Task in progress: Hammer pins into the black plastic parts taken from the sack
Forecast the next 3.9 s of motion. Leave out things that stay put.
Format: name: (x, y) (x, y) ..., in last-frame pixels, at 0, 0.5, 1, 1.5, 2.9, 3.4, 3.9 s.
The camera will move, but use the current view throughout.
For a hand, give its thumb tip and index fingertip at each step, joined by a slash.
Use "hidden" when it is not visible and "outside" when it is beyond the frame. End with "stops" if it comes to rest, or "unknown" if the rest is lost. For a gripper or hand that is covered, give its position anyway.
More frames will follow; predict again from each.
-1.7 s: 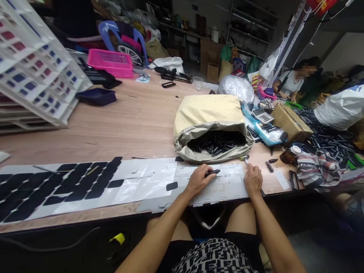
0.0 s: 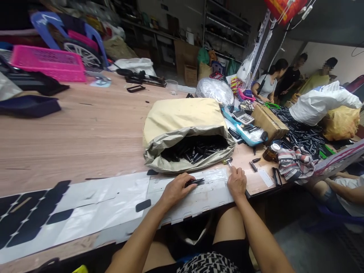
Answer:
small mallet with yellow tip: (232, 170) (232, 170) (233, 170) (205, 186) (234, 168) stops
left hand: (196, 183)/(195, 181) (195, 183)/(193, 180) (194, 182)/(192, 180) (196, 181)/(194, 178) (193, 185)/(192, 182) (190, 228)/(192, 229) (198, 236)/(201, 235)
right hand: (233, 175)/(232, 168) (233, 174)/(232, 167) (236, 173)/(234, 167) (209, 190)/(204, 182) (236, 171)/(235, 166) stops

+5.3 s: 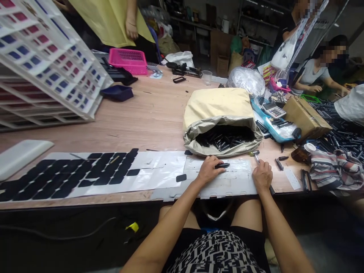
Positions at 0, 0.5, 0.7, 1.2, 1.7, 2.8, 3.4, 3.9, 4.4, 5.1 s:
small mallet with yellow tip: (258, 162) (241, 169) (232, 173) (235, 172) (256, 163) (256, 164) (256, 165) (235, 172) (234, 172) (257, 164)
left hand: (223, 168)/(223, 163) (223, 166)/(223, 163) (223, 166)/(224, 162) (223, 165)/(224, 162) (223, 164)/(223, 162) (225, 148)/(225, 148) (221, 167)/(221, 165) (222, 167)/(222, 164) (222, 167)/(222, 164) (220, 170)/(222, 168)
right hand: (259, 166)/(260, 161) (245, 173)/(242, 165) (235, 177)/(230, 169) (240, 176)/(235, 168) (258, 167)/(257, 161) (257, 168)/(256, 162) (257, 168)/(256, 161) (240, 176)/(236, 168) (238, 178)/(233, 170) (258, 168)/(257, 162)

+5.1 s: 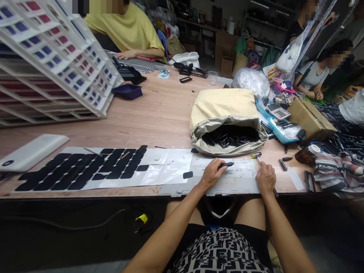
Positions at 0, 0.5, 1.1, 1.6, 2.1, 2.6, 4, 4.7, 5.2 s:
small mallet with yellow tip: (261, 165) (261, 164) (261, 165) (261, 165) (234, 169) (235, 173) (262, 164) stops
black plastic part: hidden hidden hidden hidden hidden hidden hidden (227, 149) (225, 164)
left hand: (226, 168)/(227, 167) (221, 203)/(219, 209) (230, 142)/(233, 139) (224, 167)/(224, 164) (224, 167)/(225, 164) (224, 167)/(225, 164) (234, 200)/(234, 200) (226, 151)/(226, 149) (222, 166)/(222, 163)
right hand: (262, 169)/(261, 162) (262, 169)/(262, 163) (262, 170)/(261, 163) (262, 169)/(262, 162) (238, 175)/(233, 167) (239, 177)/(235, 170) (263, 168)/(263, 163) stops

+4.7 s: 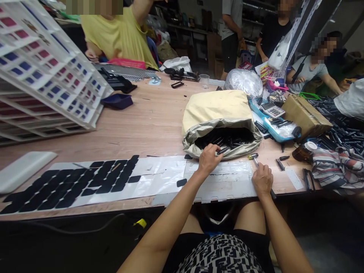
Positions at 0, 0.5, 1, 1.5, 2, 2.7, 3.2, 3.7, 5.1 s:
small mallet with yellow tip: (258, 166) (257, 167) (226, 176) (241, 170) (257, 165) stops
black plastic part: (221, 152) (220, 168) (217, 169) (219, 168) (220, 166) hidden hidden hidden hidden
left hand: (221, 154)/(220, 152) (218, 170)/(217, 167) (218, 170)/(218, 167) (218, 170)/(218, 168) (218, 168)/(218, 167) (220, 208)/(220, 211) (219, 211)/(220, 205) (221, 145)/(223, 144) (221, 177)/(222, 171)
right hand: (259, 170)/(259, 164) (258, 170)/(257, 162) (230, 180)/(226, 173) (244, 174)/(241, 167) (258, 168)/(258, 163) stops

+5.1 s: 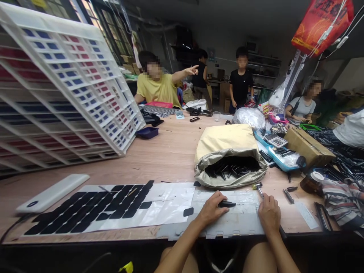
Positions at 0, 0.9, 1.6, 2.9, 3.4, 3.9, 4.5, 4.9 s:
small mallet with yellow tip: (263, 196) (238, 210) (240, 210) hidden hidden (267, 193) stops
right hand: (265, 202)/(264, 195) (241, 216)/(236, 207) (245, 215)/(240, 207) unknown

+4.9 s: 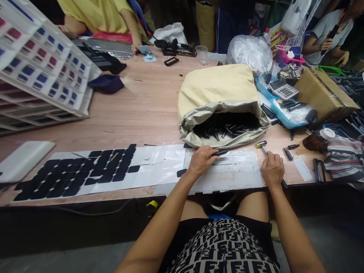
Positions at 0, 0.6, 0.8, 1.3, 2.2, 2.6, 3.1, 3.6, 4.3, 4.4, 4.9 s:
small mallet with yellow tip: (267, 155) (249, 165) (235, 165) (232, 165) (261, 153) (260, 155) (260, 155) (260, 156) (260, 154) (262, 155) (234, 166)
black plastic part: (220, 152) (222, 157) (222, 156) (222, 156) (222, 157) (228, 208) hidden hidden hidden hidden hidden
left hand: (218, 154)/(219, 150) (223, 160)/(223, 155) (223, 160)/(223, 155) (224, 159)/(224, 155) (223, 159)/(223, 156) (228, 210)/(229, 207) (235, 206)/(236, 203) (220, 133)/(215, 134) (225, 162)/(222, 159) (225, 161)/(223, 159) (225, 161)/(225, 157)
right hand: (268, 160)/(268, 153) (251, 169)/(249, 161) (237, 170)/(235, 163) (235, 169)/(231, 160) (263, 157)/(262, 152) (262, 157)/(261, 152) (262, 158)/(262, 152) (262, 159)/(261, 152) (263, 158)/(261, 151) (264, 158)/(262, 151) (238, 172)/(233, 163)

